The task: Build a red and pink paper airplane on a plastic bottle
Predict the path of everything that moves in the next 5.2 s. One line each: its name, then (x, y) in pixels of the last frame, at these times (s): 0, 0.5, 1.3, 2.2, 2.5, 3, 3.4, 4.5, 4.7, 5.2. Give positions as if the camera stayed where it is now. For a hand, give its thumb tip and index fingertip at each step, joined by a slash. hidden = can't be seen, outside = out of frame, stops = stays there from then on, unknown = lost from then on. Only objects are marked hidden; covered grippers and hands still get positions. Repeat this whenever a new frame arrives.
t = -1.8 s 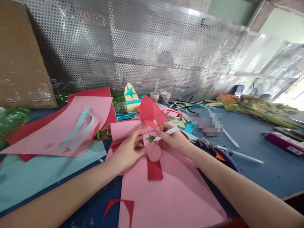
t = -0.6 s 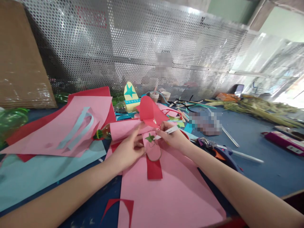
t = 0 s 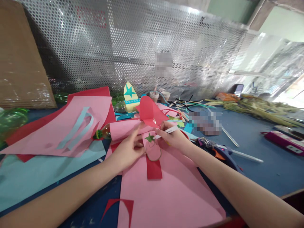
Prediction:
left hand: (147, 148)/(143, 124) (147, 148)/(143, 124) (146, 148)/(142, 124) (147, 148)/(143, 124) (147, 148)/(142, 124) (147, 148)/(142, 124) (147, 148)/(142, 124) (149, 148)/(153, 135) (148, 148)/(151, 136) (148, 148)/(155, 129)

